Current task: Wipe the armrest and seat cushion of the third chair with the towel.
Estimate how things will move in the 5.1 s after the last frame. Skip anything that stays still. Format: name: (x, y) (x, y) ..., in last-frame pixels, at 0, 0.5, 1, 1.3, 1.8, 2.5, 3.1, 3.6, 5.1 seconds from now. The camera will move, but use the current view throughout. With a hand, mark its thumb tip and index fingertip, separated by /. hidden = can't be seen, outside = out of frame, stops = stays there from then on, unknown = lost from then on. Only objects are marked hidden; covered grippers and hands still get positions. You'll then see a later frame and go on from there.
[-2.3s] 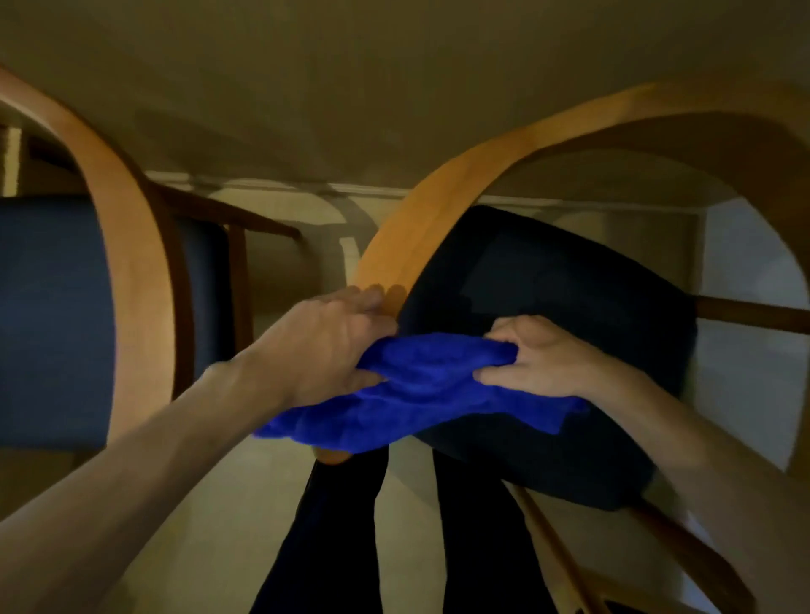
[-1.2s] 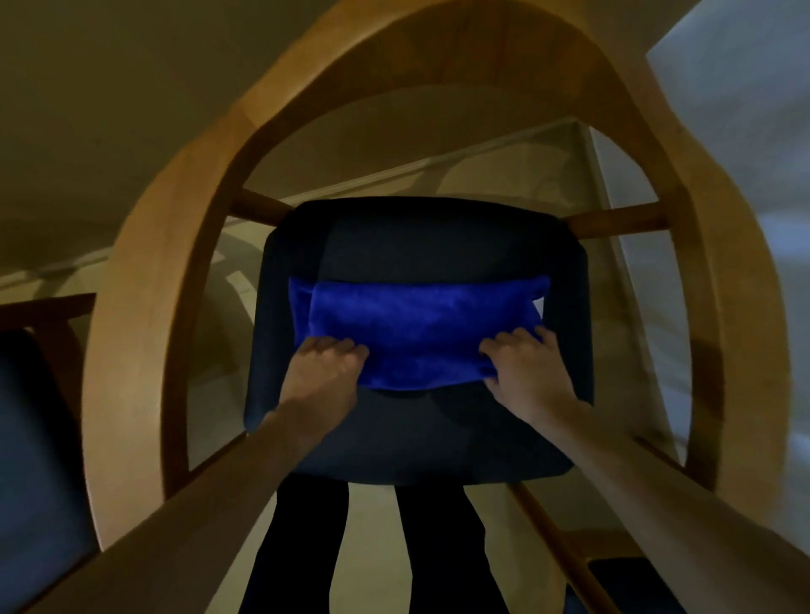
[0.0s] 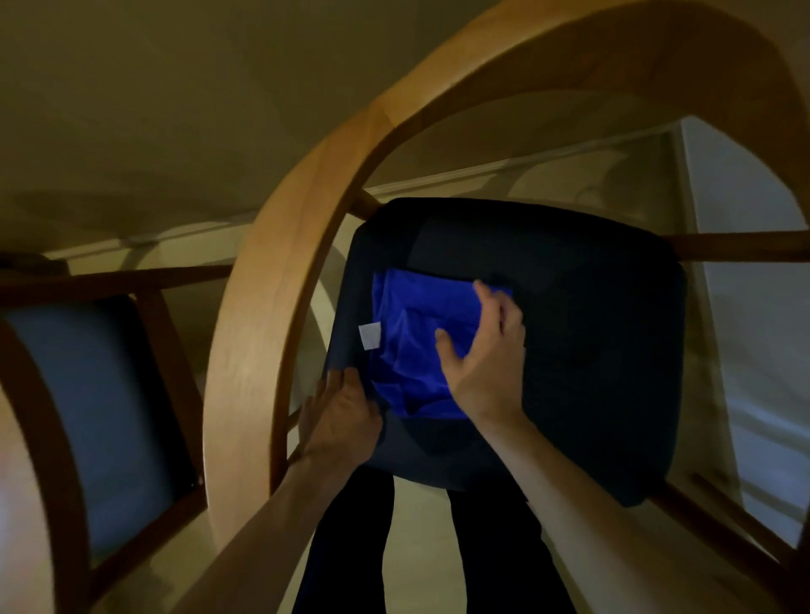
blue towel: (433, 335) (424, 348) (422, 339) (440, 176) (406, 403) (500, 226) (493, 410) (531, 283) (587, 447)
left hand: (369, 395)/(357, 373) (380, 405)/(362, 376) (392, 405)/(375, 385) (387, 405)/(364, 378) (349, 408)/(330, 377) (382, 379)/(376, 339) (424, 370)/(422, 332) (460, 367)/(454, 328) (513, 380)/(521, 343)
right hand: (437, 330)/(478, 285) (433, 411)/(419, 301) (445, 356)/(417, 311) (447, 194)/(440, 142) (427, 445)/(395, 418) (496, 252)/(512, 194) (507, 418)/(474, 375) (537, 315)/(521, 269) (591, 466)/(566, 428)

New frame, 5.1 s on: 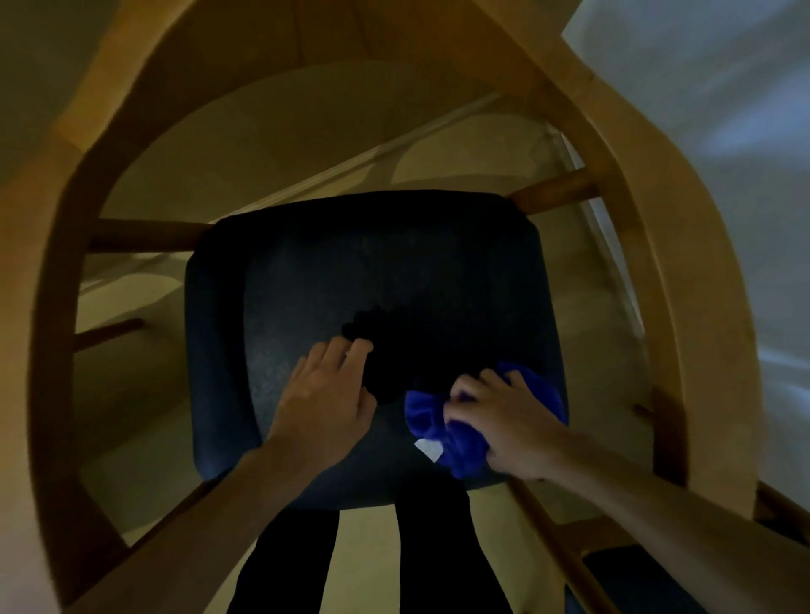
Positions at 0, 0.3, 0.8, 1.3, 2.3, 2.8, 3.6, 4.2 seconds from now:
blue towel: (466, 433) (457, 194) (472, 386) (515, 214) (500, 251) (408, 370) (245, 397) (234, 322)
left hand: (365, 388)/(368, 346) (352, 405)/(353, 364) (380, 376)/(379, 337) (386, 389)/(381, 361) (387, 399)/(387, 362) (270, 426)/(252, 394) (197, 438)/(189, 426) (203, 482)/(183, 467)
right hand: (474, 450)/(441, 418) (473, 227)/(444, 168) (485, 422)/(474, 393) (525, 268)/(505, 206) (504, 272)/(516, 212) (409, 365)/(418, 313) (245, 407)/(245, 358) (236, 342)/(216, 299)

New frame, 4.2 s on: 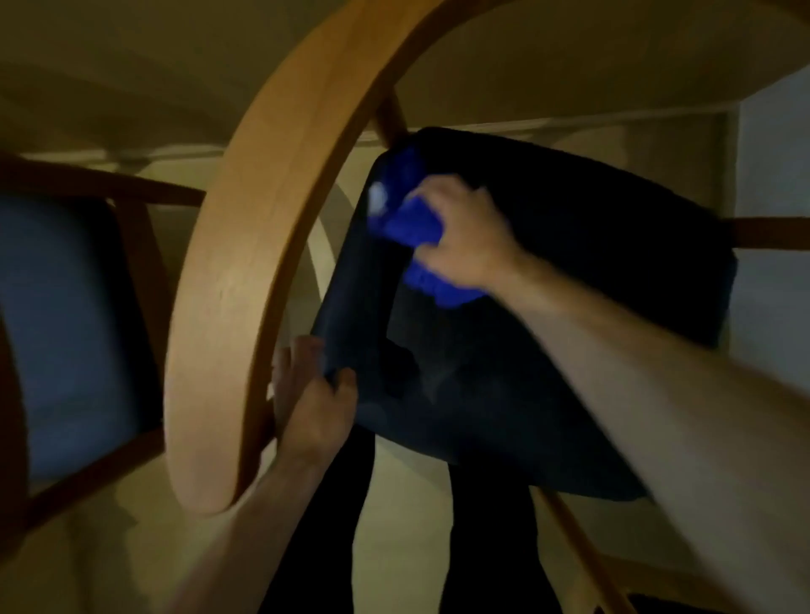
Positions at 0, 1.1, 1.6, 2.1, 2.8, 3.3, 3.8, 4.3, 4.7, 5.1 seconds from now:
blue towel: (418, 230) (338, 396) (364, 223) (419, 411) (375, 394) (372, 428) (455, 449) (357, 378) (537, 442) (609, 474)
left hand: (338, 370)/(321, 349) (329, 458)/(314, 421) (348, 453)/(326, 420) (327, 476)/(307, 447) (371, 502)/(352, 473) (363, 506)/(340, 471) (346, 503)/(329, 466) (332, 506)/(343, 474) (401, 493)/(397, 457) (443, 448)/(446, 403)
right hand: (415, 250)/(407, 201) (345, 412)/(314, 380) (358, 237)/(354, 209) (443, 425)/(400, 414) (421, 414)/(373, 418) (419, 432)/(362, 431) (479, 475)/(439, 473) (348, 415)/(322, 410) (552, 496)/(534, 493) (615, 474)/(585, 459)

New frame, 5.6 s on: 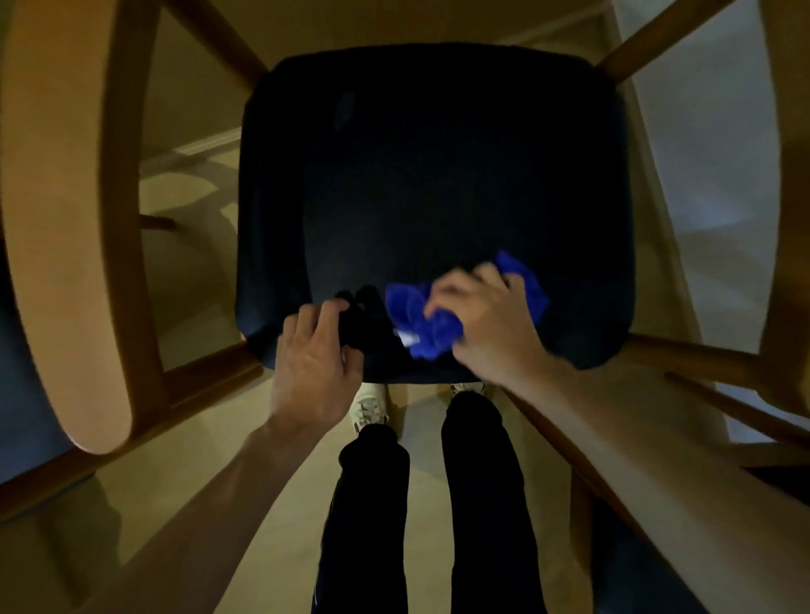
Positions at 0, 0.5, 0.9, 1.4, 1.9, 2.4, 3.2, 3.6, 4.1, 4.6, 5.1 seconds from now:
blue towel: (440, 314) (551, 230) (406, 368) (577, 290) (619, 291) (598, 367) (451, 366) (557, 296) (593, 309) (504, 262) (323, 150)
left hand: (347, 350)/(342, 307) (357, 374)/(356, 333) (349, 388)/(344, 343) (389, 374)/(384, 331) (409, 373)/(417, 336) (465, 386)/(478, 350) (419, 327)/(429, 300) (447, 346)/(457, 314) (450, 349)/(459, 314) (378, 306)/(372, 268) (265, 248)/(246, 209)
right hand: (450, 331)/(428, 314) (539, 240)/(568, 194) (404, 397)/(397, 339) (559, 305)/(598, 270) (594, 323)/(660, 282) (598, 386)/(645, 369) (467, 379)/(498, 338) (538, 322)/(564, 274) (574, 329)/(643, 302) (486, 292)/(511, 230) (343, 187)/(316, 131)

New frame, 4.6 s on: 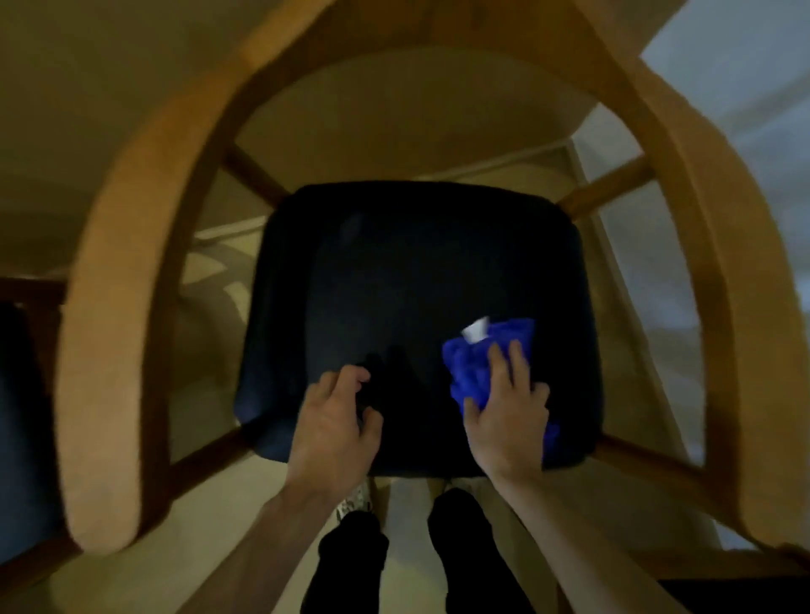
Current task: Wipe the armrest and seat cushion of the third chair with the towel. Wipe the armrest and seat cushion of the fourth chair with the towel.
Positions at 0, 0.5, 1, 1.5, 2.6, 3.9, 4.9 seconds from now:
blue towel: (485, 367) (332, 262) (370, 229) (385, 485) (538, 322) outside hidden
left hand: (371, 407)/(368, 373) (275, 351)/(263, 317) (307, 442)/(296, 411) (309, 493)/(301, 464) (417, 409)/(405, 364) outside unknown
right hand: (469, 394)/(490, 339) (346, 294)/(327, 247) (369, 247)/(358, 206) (403, 501)/(349, 486) (528, 340)/(536, 294) outside unknown

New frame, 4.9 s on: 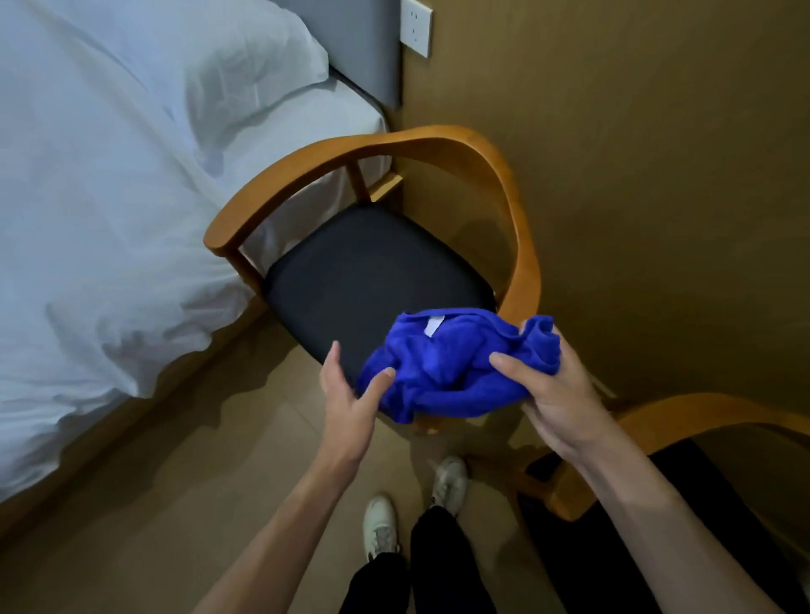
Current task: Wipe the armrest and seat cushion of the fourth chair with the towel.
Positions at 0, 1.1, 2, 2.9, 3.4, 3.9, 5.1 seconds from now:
blue towel: (456, 363) (474, 243) (471, 376) (459, 378) (452, 385) (464, 375) (488, 315)
left hand: (394, 371)/(347, 340) (440, 212)/(429, 218) (404, 429)/(417, 410) (422, 363)/(420, 366) (404, 370)/(412, 365) (437, 331)/(442, 336) (445, 301)/(448, 287)
right hand: (489, 356)/(501, 329) (524, 239)/(547, 235) (475, 445)/(488, 424) (421, 383)/(494, 393) (406, 408)/(482, 388) (411, 388)/(495, 381) (479, 314)/(546, 290)

